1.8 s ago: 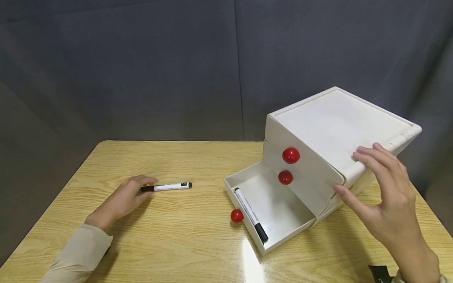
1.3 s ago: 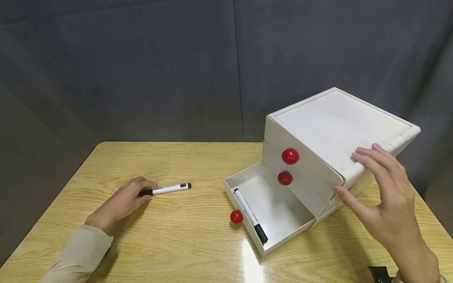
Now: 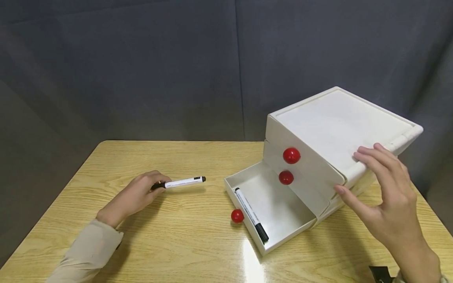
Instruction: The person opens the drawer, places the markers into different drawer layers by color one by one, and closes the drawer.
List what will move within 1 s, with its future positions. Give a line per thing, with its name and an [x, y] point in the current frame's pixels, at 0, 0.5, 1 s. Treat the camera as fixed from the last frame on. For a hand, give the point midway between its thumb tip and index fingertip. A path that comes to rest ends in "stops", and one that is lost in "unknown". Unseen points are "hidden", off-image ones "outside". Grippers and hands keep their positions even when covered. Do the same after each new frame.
white marker with black cap: [179, 182] [192, 179] [211, 177]
left hand: [173, 184] [185, 178] [200, 176]

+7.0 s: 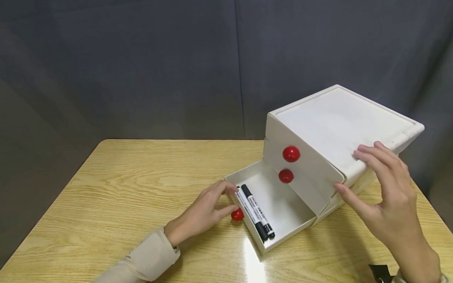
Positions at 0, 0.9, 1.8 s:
left hand: [238, 196] [240, 212] [249, 206]

